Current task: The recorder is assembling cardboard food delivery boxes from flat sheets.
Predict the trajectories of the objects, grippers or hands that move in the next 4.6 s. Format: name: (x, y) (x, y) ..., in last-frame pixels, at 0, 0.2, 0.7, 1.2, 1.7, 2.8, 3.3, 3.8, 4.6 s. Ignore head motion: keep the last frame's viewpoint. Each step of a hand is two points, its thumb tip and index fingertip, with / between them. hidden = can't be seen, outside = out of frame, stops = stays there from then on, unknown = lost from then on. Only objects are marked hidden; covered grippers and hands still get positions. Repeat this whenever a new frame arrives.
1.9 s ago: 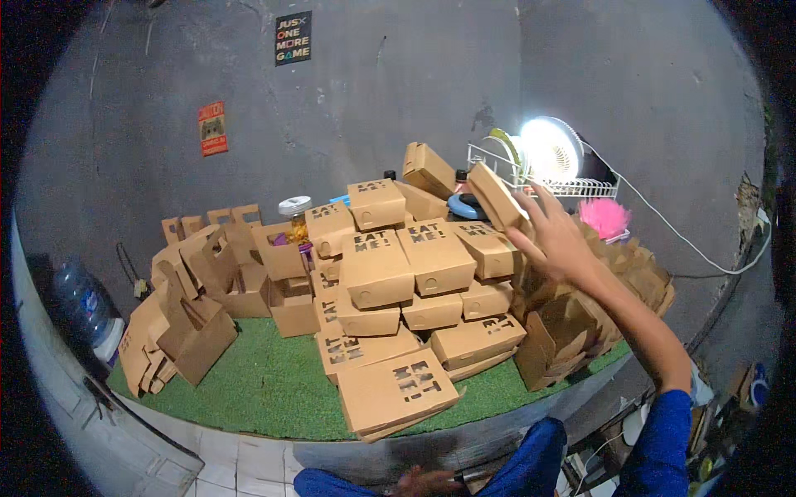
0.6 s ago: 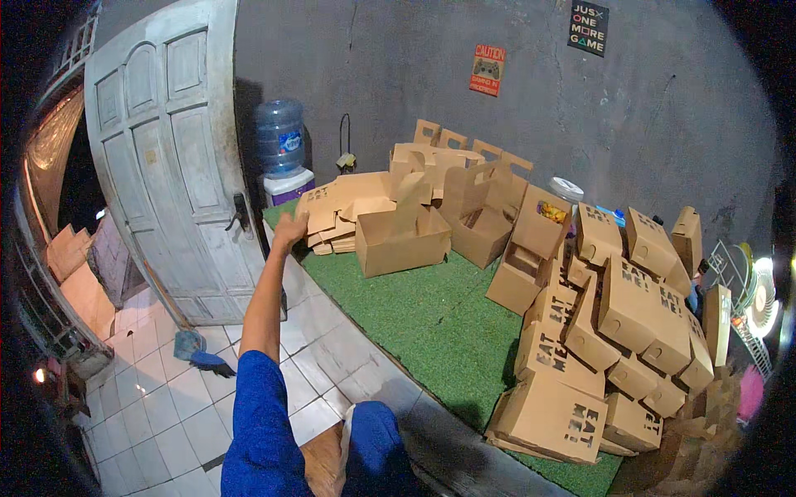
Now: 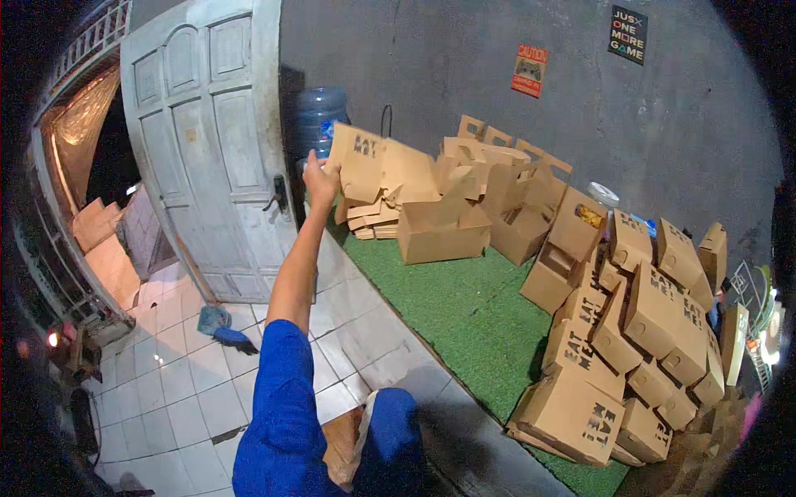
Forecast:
foldable kraft EAT ME! food box: (382, 165) (379, 151) (312, 76) (421, 358) (402, 456) (435, 463) outside outside outside
left hand: (338, 166)/(311, 149) (330, 151)/(317, 143) (314, 120)/(311, 107) (329, 397)/(343, 393) (324, 469)/(340, 466) (433, 485)/(448, 469) outside/(470, 487) (478, 486)/(491, 485) outside/(509, 491)
right hand: outside outside outside outside (423, 487)/(452, 461) (455, 469)/(456, 469) (474, 496)/(481, 487) outside outside

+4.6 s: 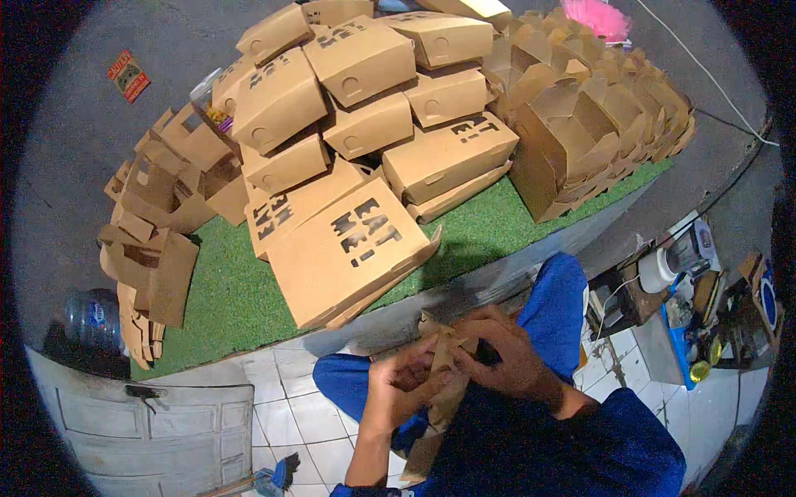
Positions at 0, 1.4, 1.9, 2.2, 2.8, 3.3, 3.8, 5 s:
foldable kraft EAT ME! food box: (443, 385) (422, 387) (424, 384) (423, 394) (386, 423) (384, 416) (396, 382) (407, 388)
left hand: (447, 372)/(436, 339) (435, 386)/(426, 370) (435, 388)/(423, 369) (438, 407)/(430, 391) (425, 459)/(443, 447) (391, 461)/(406, 445) (425, 425)/(426, 418) (438, 429)/(437, 412)
right hand: (457, 359)/(456, 342) (449, 385)/(456, 376) (461, 389)/(456, 377) (462, 396)/(454, 360) (438, 391)/(424, 376) (430, 423)/(429, 413) (453, 436)/(438, 431) (454, 433)/(453, 421)

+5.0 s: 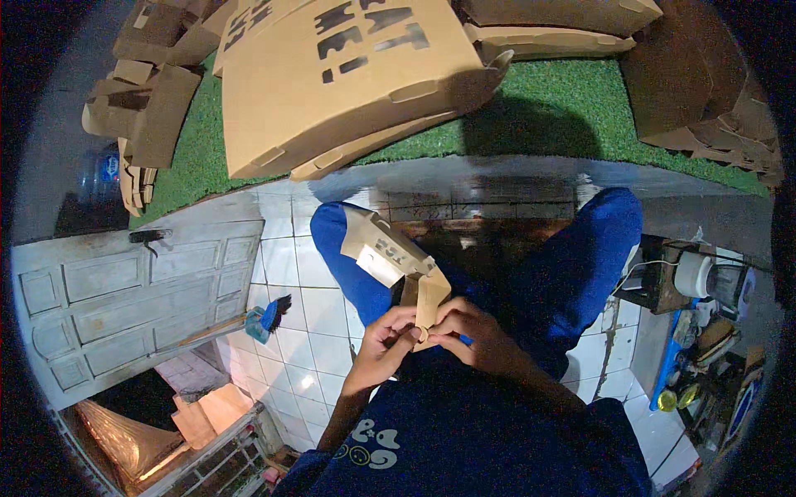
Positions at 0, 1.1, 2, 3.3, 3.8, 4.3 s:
foldable kraft EAT ME! food box: (400, 271) (418, 281) (403, 284) (457, 311) (470, 306) (469, 314)
left hand: (418, 332)/(424, 313) (422, 335)/(426, 296) (424, 328)/(422, 294) (426, 297)/(430, 285) (426, 285)/(426, 260) (397, 270)/(404, 265)
right hand: (433, 346)/(437, 333) (451, 307)/(454, 280) (434, 324)/(435, 302) (514, 286)/(507, 282) (525, 284)/(525, 288) (528, 264)/(524, 248)

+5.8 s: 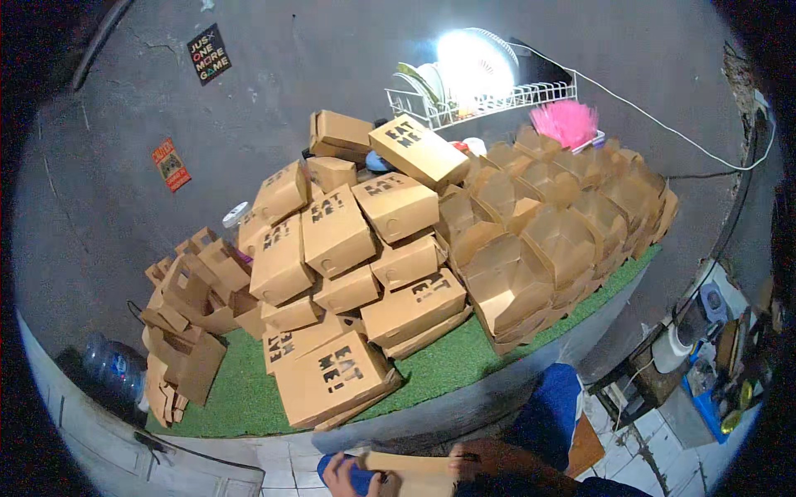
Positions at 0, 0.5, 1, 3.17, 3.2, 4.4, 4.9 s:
foldable kraft EAT ME! food box: (410, 476) (375, 468) (362, 481) (338, 469) (338, 469) outside (372, 481)
left hand: (380, 478)/(359, 465) (395, 484)/(379, 475) (385, 496)/(374, 493) (364, 463)/(363, 463) (364, 463)/(364, 463) outside outside/(346, 496)
right hand: (455, 469)/(455, 465) (414, 482)/(416, 476) (403, 483)/(405, 483) (372, 468)/(372, 450) (373, 467)/(372, 451) (379, 453)/(387, 447) (364, 488)/(358, 485)

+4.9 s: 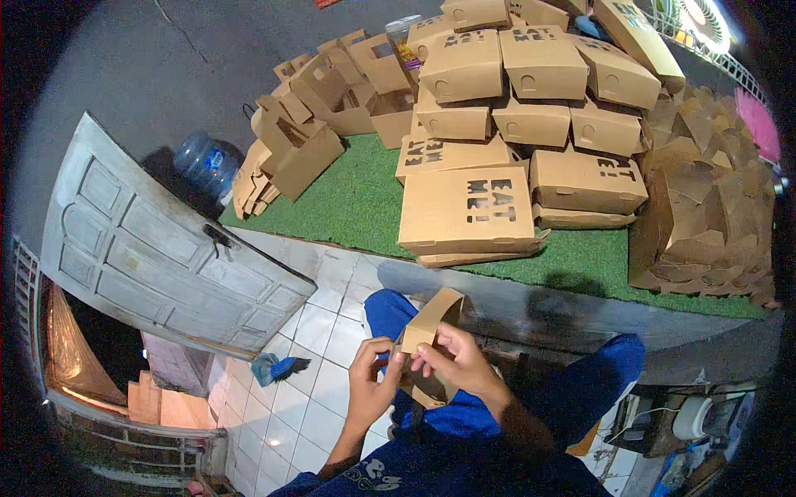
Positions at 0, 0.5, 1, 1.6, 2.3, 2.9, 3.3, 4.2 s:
foldable kraft EAT ME! food box: (433, 345) (446, 342) (449, 339) (452, 336) (472, 341) (474, 339) (474, 339) (442, 369)
left hand: (399, 354)/(396, 349) (403, 351)/(398, 344) (408, 348)/(402, 341) (416, 350)/(411, 342) (420, 355)/(419, 346) (422, 358)/(413, 340) (422, 357)/(414, 340) (362, 342)/(359, 316)
right hand: (421, 349)/(416, 343) (420, 353)/(420, 346) (419, 354)/(420, 345) (431, 351)/(424, 332) (430, 357)/(427, 335) (431, 358)/(432, 341) (431, 356)/(431, 345) (480, 386)/(507, 334)

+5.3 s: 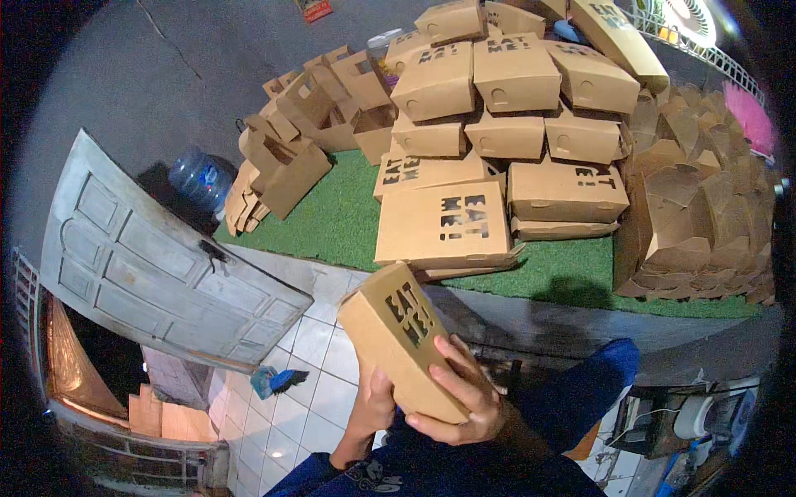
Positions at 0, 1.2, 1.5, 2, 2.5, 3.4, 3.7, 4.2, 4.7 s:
foldable kraft EAT ME! food box: (400, 342) (552, 20) (537, 31) stops
flat kraft EAT ME! box sheet: (240, 194) (240, 194) (240, 194) (240, 194) (244, 182) (326, 310) (370, 370) (373, 378) (374, 385)
left hand: (384, 364)/(379, 329) (377, 394)/(364, 311) (363, 370)/(346, 314) (256, 241)/(244, 235) (231, 207)/(217, 214) (312, 381)/(322, 357) (334, 431)/(351, 408) (334, 420)/(349, 408) (331, 416)/(349, 407)
right hand: (420, 418)/(412, 421) (533, 138)/(586, 39) (517, 267)/(580, 210) (518, 376)/(517, 373) (513, 387)/(517, 366) (423, 392)/(416, 363) (409, 359)/(416, 325) (416, 356)/(418, 328) (410, 362)/(407, 327)

